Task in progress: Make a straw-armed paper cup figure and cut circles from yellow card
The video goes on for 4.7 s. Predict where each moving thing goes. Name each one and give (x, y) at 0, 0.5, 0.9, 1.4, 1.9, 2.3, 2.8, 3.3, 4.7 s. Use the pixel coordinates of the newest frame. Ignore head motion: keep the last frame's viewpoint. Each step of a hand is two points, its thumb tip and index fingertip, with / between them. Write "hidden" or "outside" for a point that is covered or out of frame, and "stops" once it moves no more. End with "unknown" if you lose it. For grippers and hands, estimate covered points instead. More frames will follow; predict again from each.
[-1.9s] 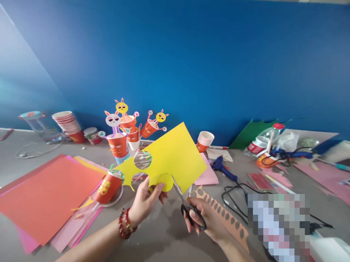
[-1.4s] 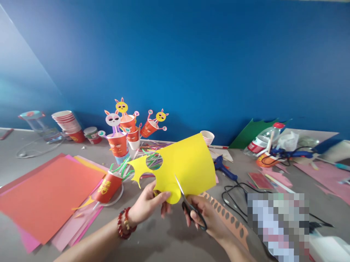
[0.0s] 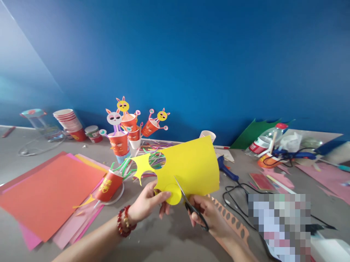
yellow card sheet: (186, 168) (187, 170) (187, 170) (186, 170) (185, 170) (185, 170) (190, 176) stops
left hand: (171, 191)/(171, 193) (172, 192)/(170, 194) (171, 191)/(170, 195) (171, 191)/(170, 194) (171, 191)/(170, 195) (166, 183)/(169, 187) (169, 187)/(170, 194) stops

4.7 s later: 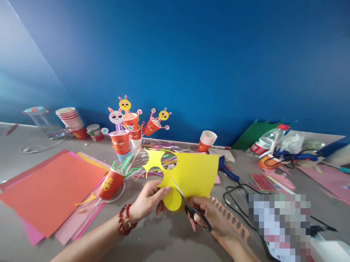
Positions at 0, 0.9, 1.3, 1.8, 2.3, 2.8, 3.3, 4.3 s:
yellow card sheet: (191, 175) (192, 176) (193, 176) (200, 169) (199, 174) (201, 179) stops
black-handled scissors: (188, 205) (187, 206) (188, 206) (195, 199) (187, 203) stops
yellow card circle: (173, 199) (172, 200) (171, 201) (183, 191) (175, 192) (173, 192) stops
left hand: (171, 186)/(172, 193) (171, 186)/(171, 194) (171, 187)/(171, 195) (153, 187)/(169, 173) (173, 190)/(171, 202) (172, 188)/(167, 202) (171, 188)/(166, 204) (171, 187)/(165, 204)
right hand: (194, 216)/(192, 218) (192, 218)/(193, 218) (189, 219)/(196, 217) (201, 213)/(196, 214) (191, 217)/(190, 217) (192, 218)/(191, 217) (192, 218)/(192, 218) (196, 216)/(189, 220)

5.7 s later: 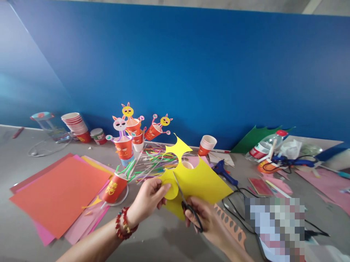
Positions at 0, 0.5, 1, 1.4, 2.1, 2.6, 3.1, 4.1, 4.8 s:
yellow card sheet: (198, 185) (196, 183) (198, 183) (197, 184) (196, 185) (197, 188) (195, 189) (193, 189) (192, 188)

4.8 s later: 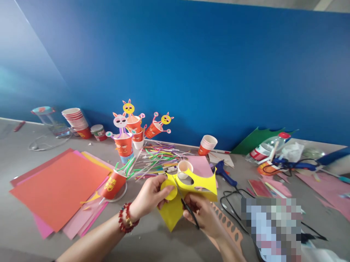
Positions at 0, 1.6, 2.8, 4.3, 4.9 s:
yellow card sheet: (190, 188) (187, 190) (176, 210) (175, 213) (174, 214)

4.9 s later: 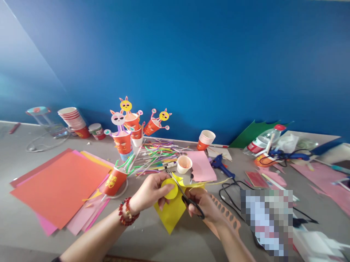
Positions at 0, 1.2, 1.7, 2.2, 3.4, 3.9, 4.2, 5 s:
yellow card circle: (170, 189) (169, 189) (170, 186) (173, 181) (174, 185) stops
left hand: (176, 184)/(172, 189) (176, 184)/(174, 187) (176, 182)/(172, 179) (175, 178)/(169, 177) (177, 184)/(173, 169) (177, 187)/(175, 173) (177, 188)/(175, 175) (178, 187)/(177, 180)

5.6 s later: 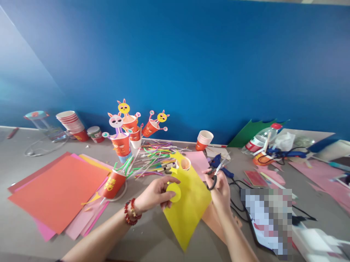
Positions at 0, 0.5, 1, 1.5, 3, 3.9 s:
yellow card sheet: (187, 200) (185, 203) (171, 220) (161, 230) stops
black-handled scissors: (215, 175) (203, 176) (180, 183) (178, 191) (173, 192) (173, 191)
yellow card circle: (173, 192) (171, 189) (151, 188) (166, 202) (163, 185) (162, 186)
left hand: (177, 192)/(179, 183) (174, 190)/(176, 179) (154, 189)/(158, 174) (167, 202)/(169, 181) (166, 184)/(168, 185) (165, 184)/(168, 184)
right hand: (204, 174)/(207, 176) (196, 177)/(201, 171) (180, 190)/(179, 178) (170, 197)/(175, 187) (176, 203)/(172, 206) (176, 203)/(175, 207)

